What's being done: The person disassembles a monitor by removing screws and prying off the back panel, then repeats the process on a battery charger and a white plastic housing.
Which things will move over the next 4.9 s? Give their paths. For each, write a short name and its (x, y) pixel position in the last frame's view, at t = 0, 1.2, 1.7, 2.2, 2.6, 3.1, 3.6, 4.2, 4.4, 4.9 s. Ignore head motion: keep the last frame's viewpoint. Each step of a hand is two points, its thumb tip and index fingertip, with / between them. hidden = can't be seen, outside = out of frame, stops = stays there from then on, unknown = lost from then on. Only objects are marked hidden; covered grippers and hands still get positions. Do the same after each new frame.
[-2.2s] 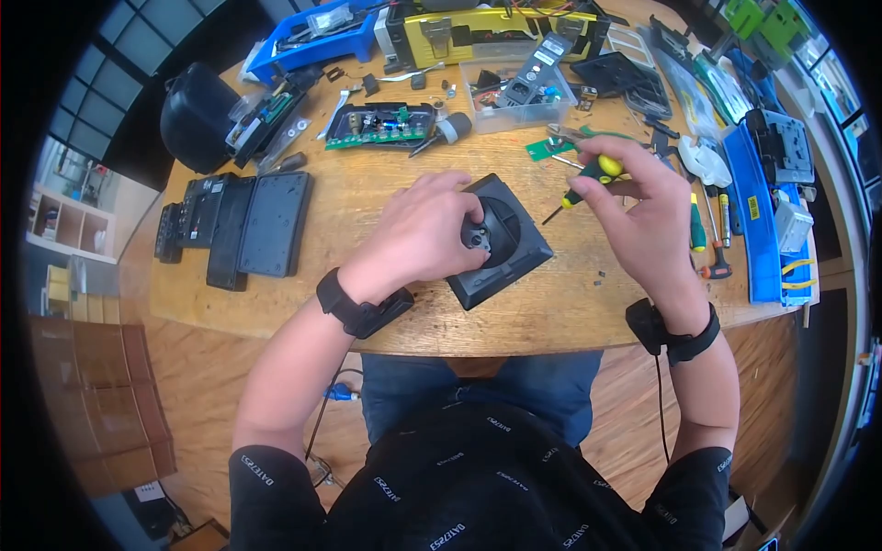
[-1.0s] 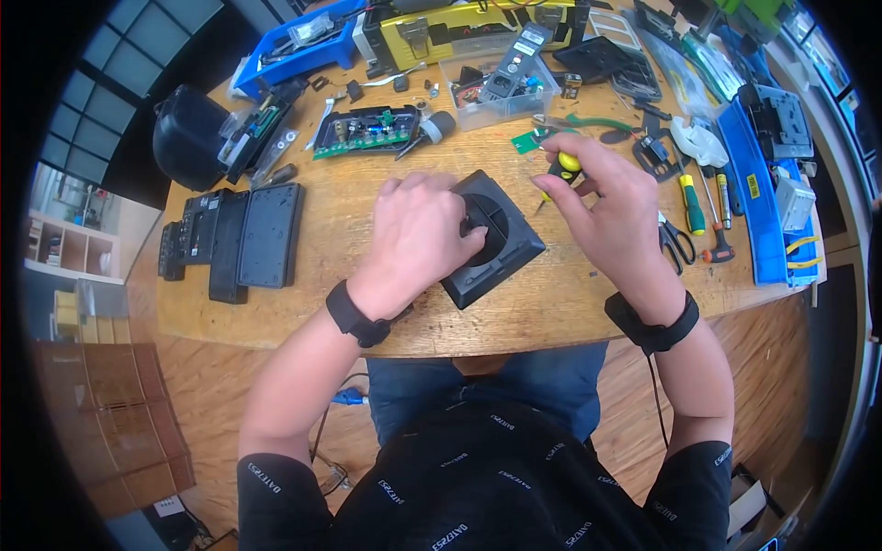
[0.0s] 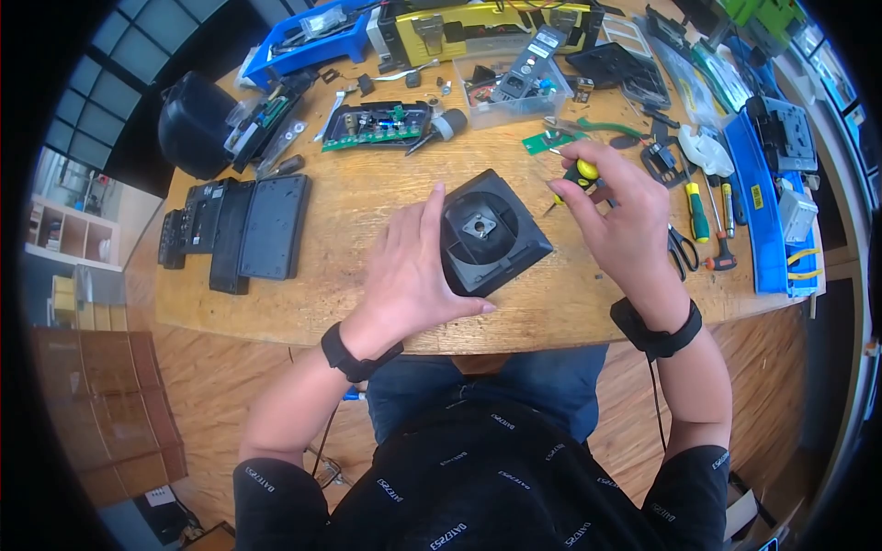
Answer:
black square monitor stand base: (489, 233) (452, 214) (323, 199) (230, 218) (227, 215) stops
yellow and black screwdriver: (576, 180) (574, 180) (575, 171) (572, 172) (578, 170) (576, 174) (564, 175) (644, 125) (662, 115) (692, 97)
left hand: (481, 302)/(439, 184) (445, 277)/(405, 167) (328, 255)/(266, 175) (246, 249)/(190, 212) (247, 241)/(192, 211) (244, 234)/(191, 193) (496, 172)/(481, 184) (485, 204)/(452, 208) (484, 192)/(453, 202) (483, 179)/(452, 200)
right hand: (552, 184)/(565, 153) (555, 181)/(563, 150) (557, 177)/(560, 143) (554, 176)/(558, 141) (555, 176)/(563, 142) (551, 185)/(565, 152) (547, 183)/(555, 151) (623, 74)/(618, 61) (613, 92)/(607, 83) (677, 101)/(685, 90)

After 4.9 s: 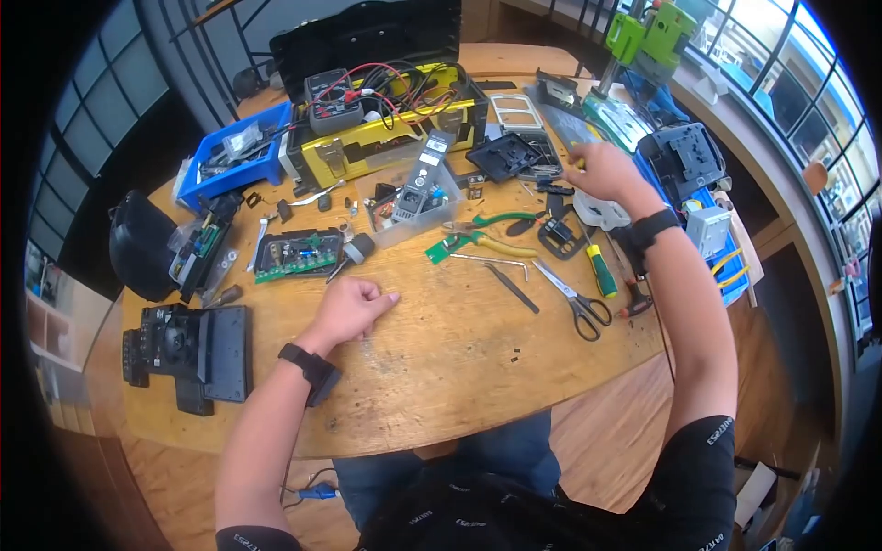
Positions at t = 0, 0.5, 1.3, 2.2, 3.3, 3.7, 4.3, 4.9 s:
yellow and black screwdriver: (579, 164) (605, 201) hidden (652, 229) (428, 268) (346, 267) (357, 276) (349, 293)
white plastic housing with green circuit board: (708, 230) (708, 230) (701, 231) (592, 271) (372, 379) (369, 372) stops
white plastic back cover: hidden hidden hidden (597, 257) (391, 367) stops
left hand: (396, 295)/(372, 319) (396, 295)/(373, 318) (395, 296)/(373, 318) (392, 302)/(376, 321) (370, 346)/(370, 317) (363, 339)/(363, 324) stops
right hand: (564, 173)/(572, 158) (591, 222)/(599, 203) (712, 232)/(698, 205) (616, 235)/(628, 198) (407, 270)/(395, 237) (326, 278)/(329, 257) (342, 296)/(341, 279) (345, 305)/(332, 283)

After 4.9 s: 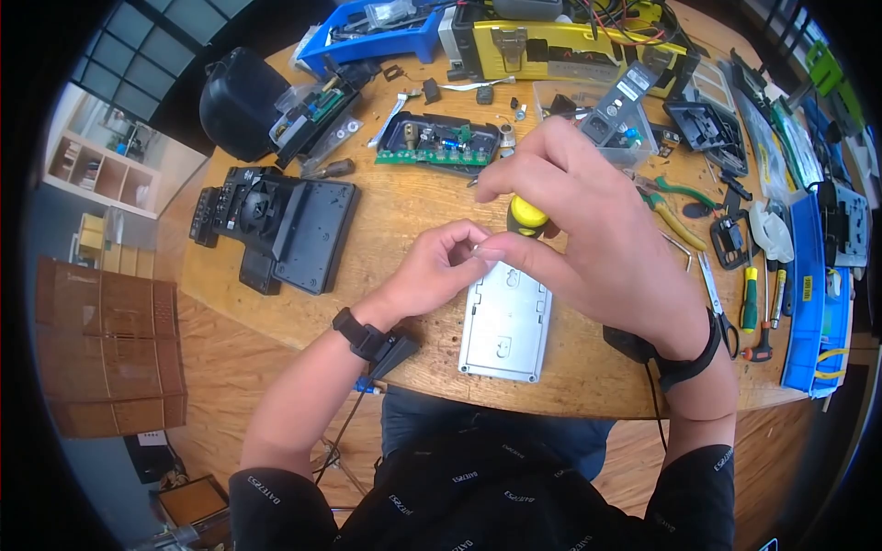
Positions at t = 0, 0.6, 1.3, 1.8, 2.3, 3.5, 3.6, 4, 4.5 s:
yellow and black screwdriver: (525, 220) (498, 211) (510, 207) (519, 215) (539, 197) (543, 236) (544, 235) (545, 238) (543, 247)
white plastic housing with green circuit board: (506, 318) (507, 320) (518, 332) (526, 339) (527, 340) (527, 340) (527, 340) (527, 340) (527, 314)
white plastic back cover: (506, 314) (507, 316) (516, 326) (523, 333) (522, 318) (432, 290) (433, 287) (423, 258) (423, 258)
left hand: (492, 263)/(494, 254) (497, 255)/(499, 247) (500, 261)/(498, 248) (507, 252)/(505, 243) (492, 238)/(495, 225) (417, 231)/(417, 224) (417, 227)/(417, 221) (434, 269)/(425, 233) (491, 356)/(489, 302)
right hand: (511, 233)/(507, 199) (495, 233)/(477, 188) (503, 235)/(489, 185) (516, 236)/(500, 186) (531, 215)/(511, 170) (532, 246)/(516, 215) (532, 246)/(519, 211) (533, 250)/(517, 213) (531, 262)/(521, 225)

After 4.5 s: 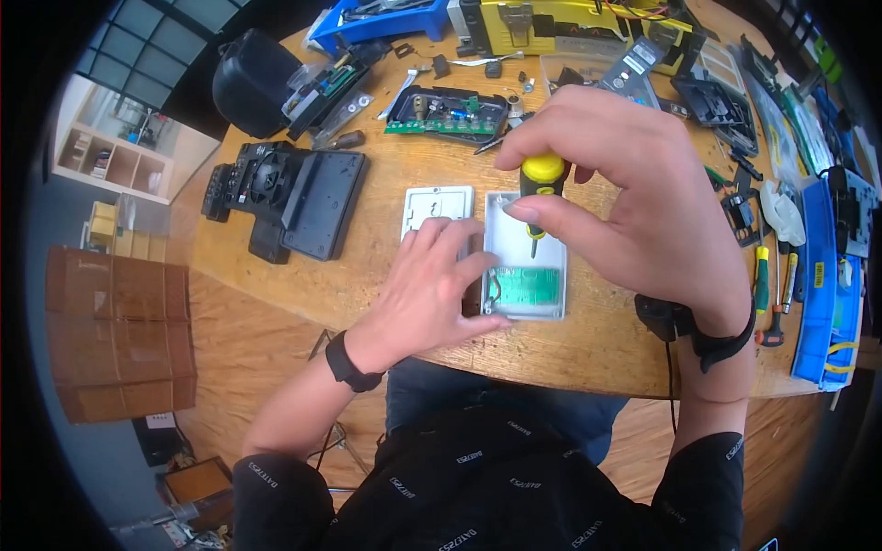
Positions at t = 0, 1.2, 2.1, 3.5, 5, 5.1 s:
yellow and black screwdriver: (540, 187) (550, 172) (565, 172) (563, 183) stops
white plastic housing with green circuit board: (525, 259) hidden (512, 221) stops
right hand: (528, 204)/(516, 163) (541, 181)/(538, 148) (556, 177)/(569, 163) (537, 177)/(541, 152) (551, 188)/(545, 166) (551, 183)/(547, 158)

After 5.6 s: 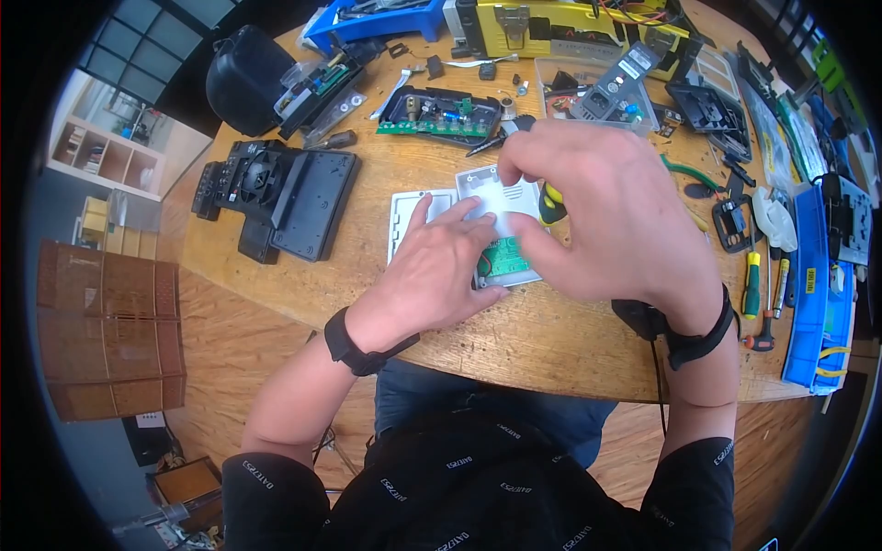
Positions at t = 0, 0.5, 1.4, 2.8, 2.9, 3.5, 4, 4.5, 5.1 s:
yellow and black screwdriver: (551, 202) (506, 210) (484, 231) hidden hidden (461, 244) (459, 231) (461, 235) (469, 214)
white plastic housing with green circuit board: (504, 226) (503, 262) (491, 275) (481, 280) (481, 280) (502, 254) (508, 239) (506, 238) (507, 225)
left hand: (496, 286)/(488, 226) (499, 289)/(492, 237) (502, 292)/(498, 247) (505, 286)/(501, 236) (505, 285)/(503, 234) (504, 283)/(511, 230) (505, 283)/(512, 223) (516, 283)/(516, 225) (500, 283)/(497, 231)
right hand: (526, 196)/(529, 183) (494, 222)/(489, 201) (479, 240)/(472, 221) (467, 254)/(469, 231) (469, 253)/(470, 225) (459, 260)/(438, 232) (453, 261)/(421, 232) (449, 260)/(433, 233) (453, 232)/(440, 207)

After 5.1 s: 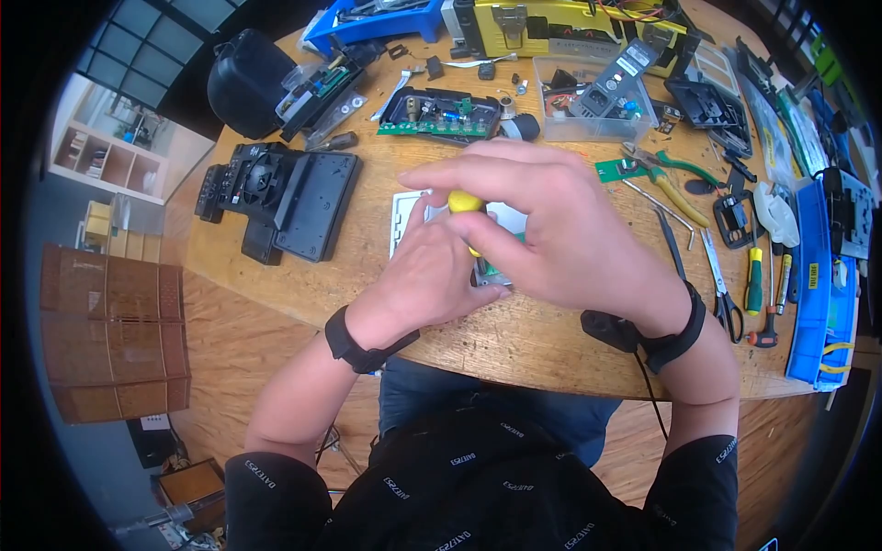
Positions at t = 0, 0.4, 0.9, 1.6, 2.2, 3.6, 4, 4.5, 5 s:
right hand: (451, 230)/(438, 205) (444, 234)/(437, 210) (439, 249)/(439, 211) (455, 232)/(434, 193) (449, 245)/(436, 207) (450, 241)/(436, 220) (442, 253)/(436, 224) (455, 235)/(438, 220) (463, 223)/(443, 214)

